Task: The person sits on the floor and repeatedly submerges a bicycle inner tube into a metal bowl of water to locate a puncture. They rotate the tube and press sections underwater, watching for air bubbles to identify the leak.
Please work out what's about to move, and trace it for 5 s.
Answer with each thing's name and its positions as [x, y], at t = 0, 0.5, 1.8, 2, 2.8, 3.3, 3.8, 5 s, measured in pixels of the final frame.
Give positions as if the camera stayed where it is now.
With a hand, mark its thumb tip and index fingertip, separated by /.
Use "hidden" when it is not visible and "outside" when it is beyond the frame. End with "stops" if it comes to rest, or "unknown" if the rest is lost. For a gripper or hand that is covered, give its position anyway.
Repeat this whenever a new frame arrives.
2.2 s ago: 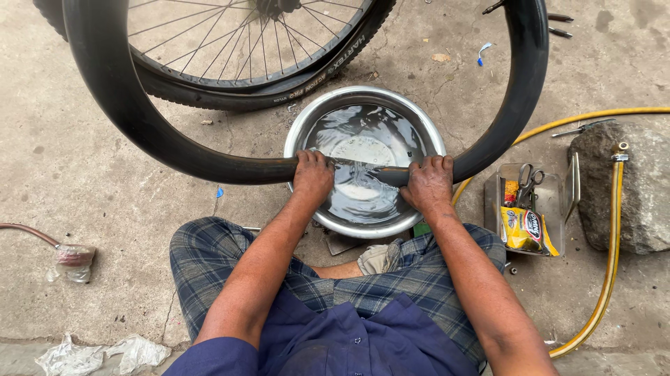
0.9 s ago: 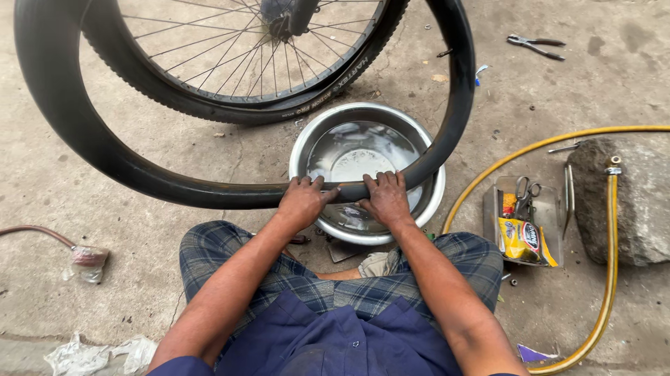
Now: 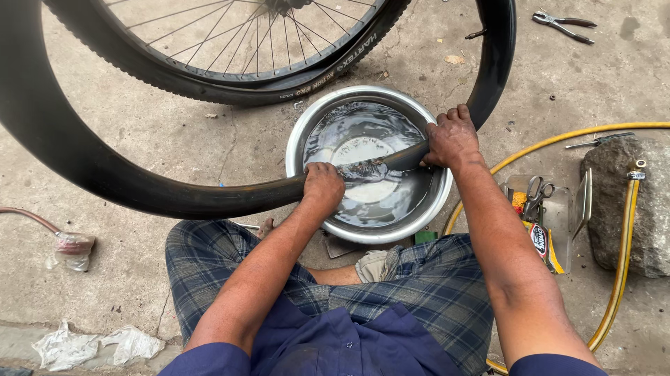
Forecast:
black bicycle inner tube: [288, 191] [288, 192] [289, 191] [289, 192] [289, 191] [287, 191] [276, 186] [291, 170]
left hand: [333, 189]/[332, 177] [333, 190]/[331, 177] [333, 190]/[333, 177] [331, 194]/[332, 179] [332, 189]/[333, 174] [332, 189]/[335, 175] [328, 188]/[340, 173] [277, 191]/[270, 163]
right hand: [426, 166]/[434, 135] [424, 166]/[433, 134] [425, 167]/[434, 136] [425, 167]/[431, 135] [425, 166]/[433, 135] [427, 165]/[433, 135] [426, 164]/[431, 133] [427, 68]/[444, 58]

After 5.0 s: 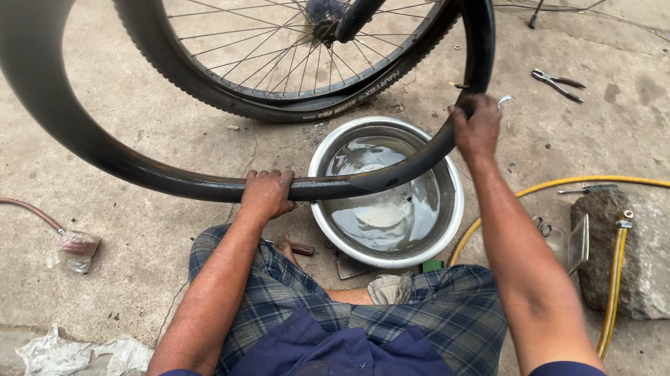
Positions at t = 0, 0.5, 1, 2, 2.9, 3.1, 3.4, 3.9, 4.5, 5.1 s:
black bicycle inner tube: [309, 189] [308, 192] [301, 186] [278, 106] [294, 112] [310, 145] [364, 190] [380, 194] [407, 200] [410, 200]
left hand: [292, 208]/[288, 180] [290, 208]/[288, 183] [271, 194]/[272, 175] [182, 73]/[185, 11] [188, 72]/[183, 8] [213, 95]/[230, 59] [296, 177]/[317, 165] [326, 192]/[335, 179] [329, 194]/[329, 179] [331, 197]/[330, 181]

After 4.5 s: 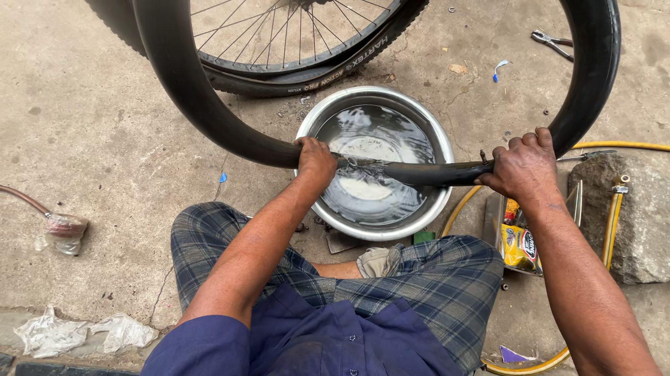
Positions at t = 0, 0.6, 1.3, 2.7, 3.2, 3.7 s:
black bicycle inner tube: [398, 172] [401, 172] [404, 172] [399, 170] [401, 170] [377, 163]
left hand: [320, 170]/[319, 155] [322, 173]/[320, 156] [325, 163]/[328, 157] [324, 166]/[339, 159] stops
right hand: [479, 185]/[502, 163] [479, 187]/[500, 166] [478, 187]/[497, 167] [425, 185]/[444, 167] [421, 183]/[438, 166] [418, 180]/[435, 164]

